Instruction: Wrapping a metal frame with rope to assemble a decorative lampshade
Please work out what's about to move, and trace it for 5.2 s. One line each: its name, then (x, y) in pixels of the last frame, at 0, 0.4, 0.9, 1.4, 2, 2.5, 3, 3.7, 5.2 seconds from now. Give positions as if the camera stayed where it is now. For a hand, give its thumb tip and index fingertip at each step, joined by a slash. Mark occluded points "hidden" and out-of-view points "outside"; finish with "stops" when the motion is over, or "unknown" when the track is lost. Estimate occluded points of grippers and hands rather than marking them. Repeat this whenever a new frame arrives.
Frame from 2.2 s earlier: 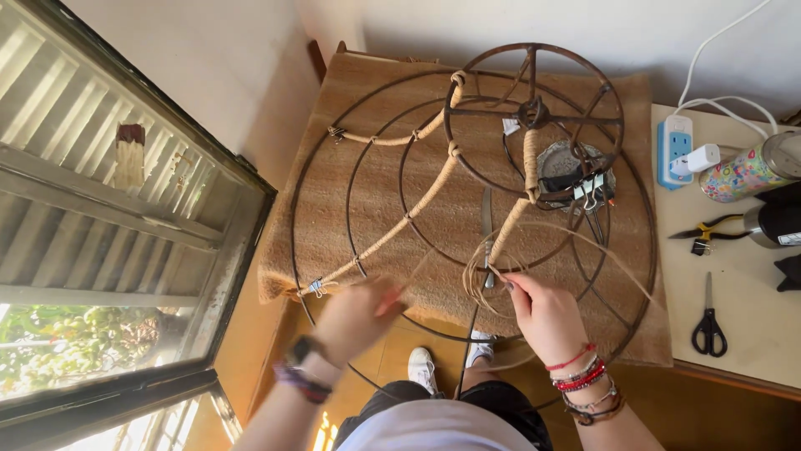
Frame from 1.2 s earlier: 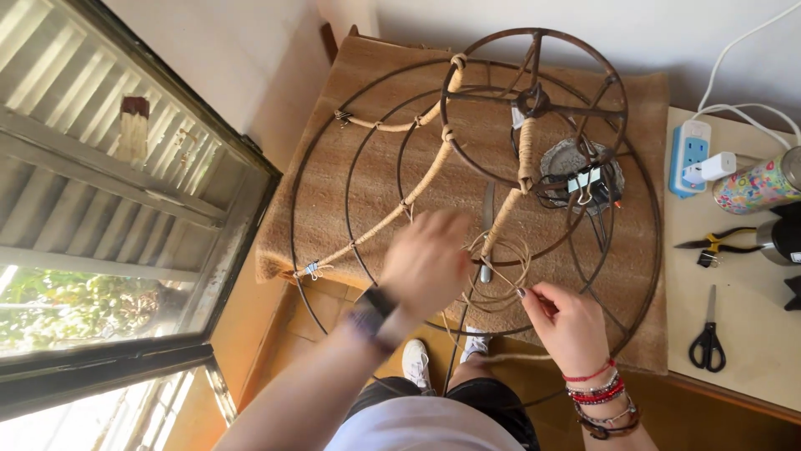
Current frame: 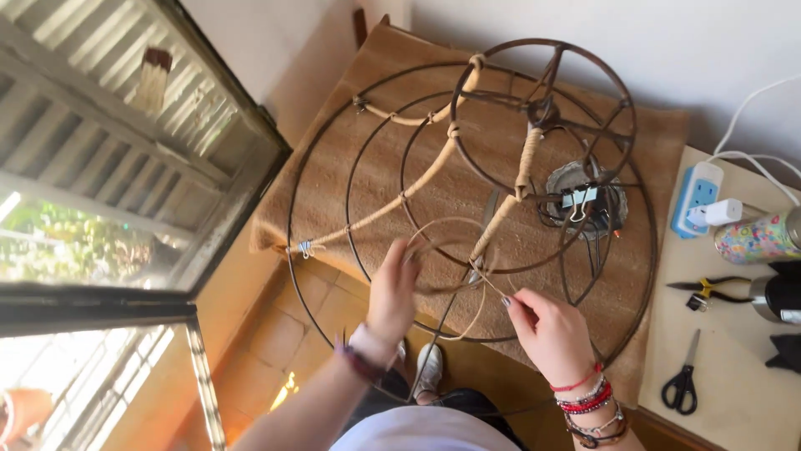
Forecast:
thin tan rope: (479, 276) (478, 277) (475, 273) (484, 289) (467, 275) (464, 271) (465, 272) (459, 266) (462, 276)
left hand: (418, 261)/(424, 256) (418, 266)/(444, 212) (408, 259)/(425, 277) (455, 250)/(476, 211) (405, 312)/(396, 321) (418, 236)/(426, 216) (462, 264)/(469, 251) (481, 347)/(471, 343) (405, 252)/(404, 258)
right hand: (512, 303)/(515, 313) (504, 311)/(511, 321) (511, 305)/(511, 310) (507, 313)/(506, 313) (507, 312)/(506, 313) (511, 290)/(531, 318) (487, 239)/(478, 238) (498, 313)/(485, 298) (498, 308)/(491, 300)

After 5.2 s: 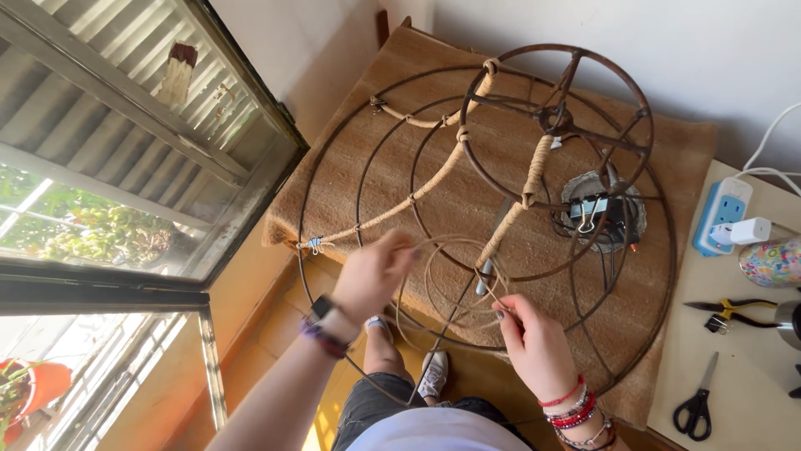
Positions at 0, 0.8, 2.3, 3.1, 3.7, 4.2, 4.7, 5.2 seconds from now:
thin tan rope: (469, 282) (484, 303) (473, 307) (471, 309) (484, 314) (466, 316) (463, 325) (479, 352)
left hand: (412, 254)/(411, 260) (451, 343)/(464, 334) (349, 317)/(356, 328) (359, 296)/(347, 258) (364, 287)/(364, 249) (356, 310)/(336, 289) (333, 289)/(333, 296) (429, 275)/(425, 259)
right hand: (504, 317)/(498, 308) (519, 340)/(527, 330) (515, 328)/(517, 334) (519, 328)/(518, 313) (521, 333)/(527, 309) (532, 325)/(539, 314) (529, 329)/(524, 331) (530, 330)/(526, 331)

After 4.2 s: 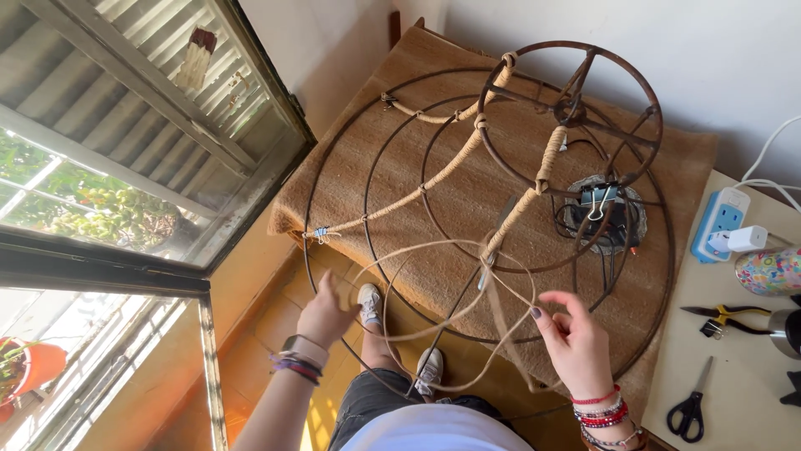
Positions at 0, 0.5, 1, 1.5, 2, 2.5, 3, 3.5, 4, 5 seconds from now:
thin tan rope: (469, 307) (467, 314) (483, 339) (469, 332) (471, 328) (445, 323) (461, 326) (478, 341) (464, 299) (505, 283)
left hand: (361, 296)/(342, 275) (341, 274)/(340, 281) (438, 261)/(434, 247) (426, 264)/(428, 234) (418, 269)/(422, 255) (437, 271)/(433, 239) (345, 264)/(350, 271) (430, 254)/(428, 227) (337, 253)/(340, 250) (452, 239)/(467, 230)
right hand: (536, 315)/(543, 305) (533, 318)/(527, 322) (534, 320)/(529, 322) (534, 318)/(529, 319) (535, 315)/(530, 317) (538, 318)/(533, 319) (531, 317)/(543, 339) (537, 316)/(561, 341) (542, 310)/(550, 332) (536, 311)/(536, 314)

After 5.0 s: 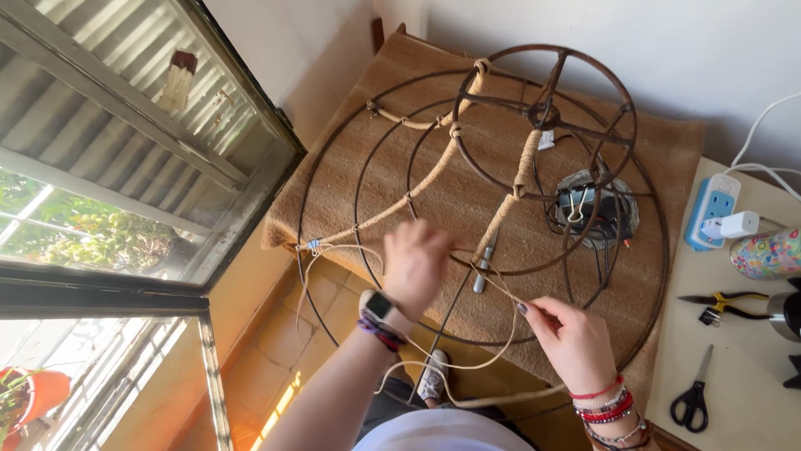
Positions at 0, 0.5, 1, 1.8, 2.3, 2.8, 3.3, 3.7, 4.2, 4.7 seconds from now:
thin tan rope: (494, 286) (484, 274) (481, 273) (472, 322) (464, 277) (469, 270) (442, 260) (473, 263) (466, 264) (472, 276)
left hand: (439, 245)/(453, 234) (354, 232)/(369, 227) (364, 227)/(380, 221) (459, 257)/(467, 245) (461, 340)/(444, 338) (277, 245)/(282, 271) (364, 282)/(367, 277) (429, 281)/(434, 265) (432, 270)/(424, 248) (419, 262)/(414, 249)
right hand: (527, 311)/(528, 314) (527, 309)/(530, 322) (527, 302)/(545, 326) (476, 234)/(473, 236) (483, 289)/(458, 278) (477, 280)/(463, 278) (473, 269)/(469, 284) (474, 264)/(472, 276) (479, 234)/(483, 248) (492, 236)/(498, 255)

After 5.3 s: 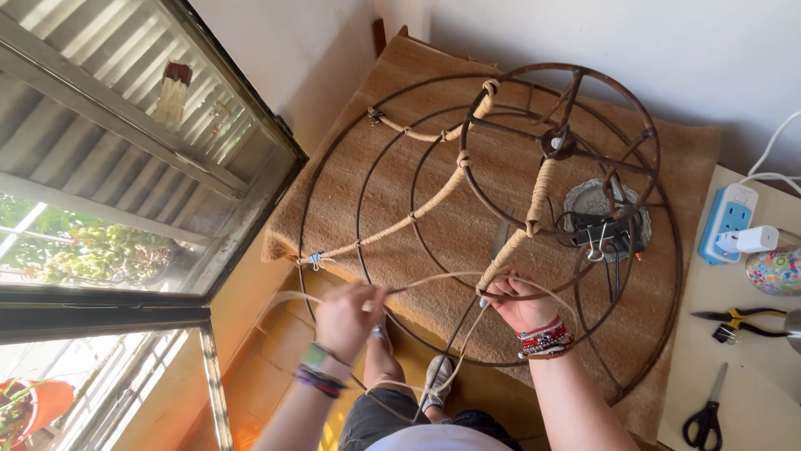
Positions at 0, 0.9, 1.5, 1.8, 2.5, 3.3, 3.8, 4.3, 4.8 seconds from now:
thin tan rope: (463, 276) (475, 295) (480, 302) (452, 317) (456, 336) (470, 336) (463, 331) (470, 324) (467, 330)
left hand: (389, 296)/(385, 307) (481, 314)/(481, 279) (461, 325)/(457, 337) (440, 362)/(423, 370) (460, 357)/(443, 356) (455, 330)/(455, 338) (457, 348)/(463, 367) (462, 337)/(470, 361) (462, 345)/(478, 348)
right hand: (510, 274)/(510, 286) (516, 274)/(500, 280) (516, 293)/(508, 301) (508, 329)/(476, 314) (478, 372)/(460, 360) (458, 377)/(453, 382) (512, 338)/(495, 323) (477, 392)/(474, 393) (466, 383)/(465, 383)

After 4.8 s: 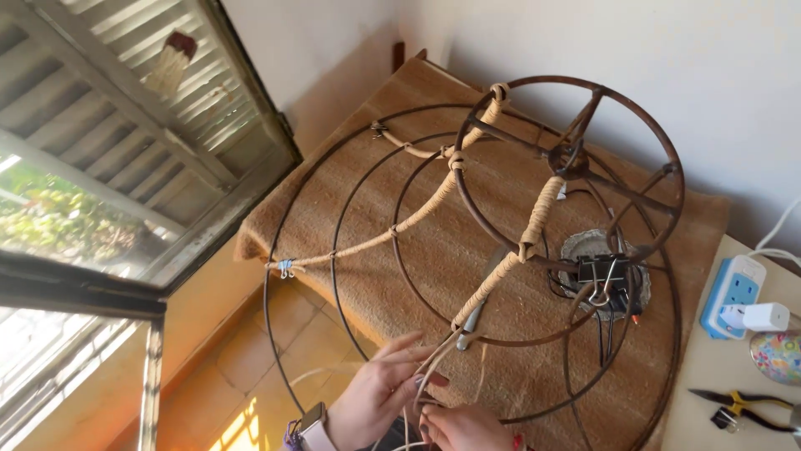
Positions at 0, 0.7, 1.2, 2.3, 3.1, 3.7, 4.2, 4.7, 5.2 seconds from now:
thin tan rope: (434, 361) (433, 343) (422, 342) (431, 374) (442, 322) (417, 393) (424, 369) (415, 370) (415, 371)
left hand: (423, 375)/(442, 383) (413, 360)/(422, 385) (399, 350)/(400, 365) (426, 351)/(437, 367) (444, 287)/(443, 286) (432, 362)/(454, 364) (430, 365)/(452, 361) (444, 360)/(452, 366) (438, 354)/(453, 360)
right hand: (425, 424)/(424, 424) (390, 411)/(391, 413) (371, 403)/(373, 411) (430, 423)/(417, 399) (477, 354)/(473, 324) (426, 437)/(432, 428) (470, 381)/(480, 385) (440, 343)/(435, 326) (426, 337)/(428, 325)

